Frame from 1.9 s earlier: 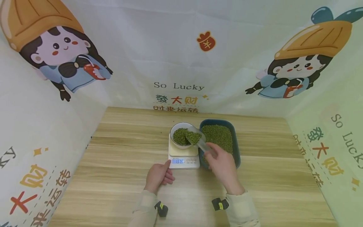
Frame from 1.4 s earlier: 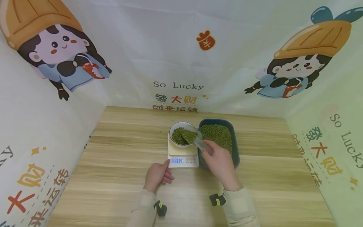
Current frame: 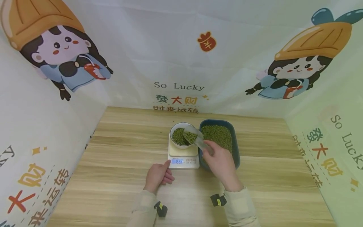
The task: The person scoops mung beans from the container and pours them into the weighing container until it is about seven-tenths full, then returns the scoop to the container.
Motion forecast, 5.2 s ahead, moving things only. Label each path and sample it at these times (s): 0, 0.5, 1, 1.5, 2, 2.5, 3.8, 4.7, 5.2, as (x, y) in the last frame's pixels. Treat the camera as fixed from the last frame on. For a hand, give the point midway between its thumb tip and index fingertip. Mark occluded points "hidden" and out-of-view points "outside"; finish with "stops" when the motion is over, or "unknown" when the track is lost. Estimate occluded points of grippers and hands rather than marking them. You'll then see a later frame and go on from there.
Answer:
translucent plastic scoop: (196, 139) (196, 140) (195, 140) (195, 141) (196, 139) (203, 136) (202, 137) (202, 135) (241, 146)
right hand: (198, 143) (198, 143) (198, 144) (197, 144) (198, 144) (203, 141) (202, 142) (205, 141) (239, 145)

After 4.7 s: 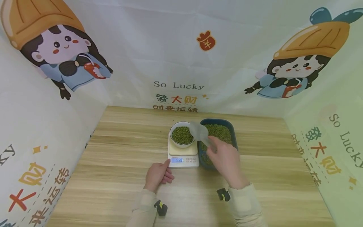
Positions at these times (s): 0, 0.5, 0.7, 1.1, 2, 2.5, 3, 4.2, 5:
translucent plastic scoop: (201, 134) (241, 145) (237, 156) (227, 155) (221, 142) (214, 142) (211, 139) (211, 136) (216, 132)
right hand: (204, 139) (238, 144) (237, 147) (237, 152) (217, 146) (209, 149) (211, 148) stops

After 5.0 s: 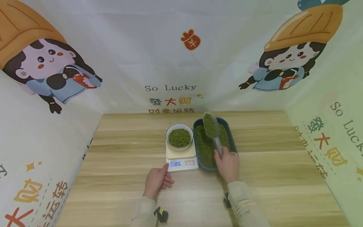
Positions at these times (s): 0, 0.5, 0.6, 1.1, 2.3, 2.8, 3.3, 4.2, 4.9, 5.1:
translucent plastic scoop: (213, 131) (215, 130) (216, 130) (227, 129) (205, 132) (199, 137) (197, 138) (196, 141) (195, 141) (193, 141)
right hand: (211, 147) (213, 144) (214, 144) (221, 143) (207, 146) (200, 147) (199, 148) stops

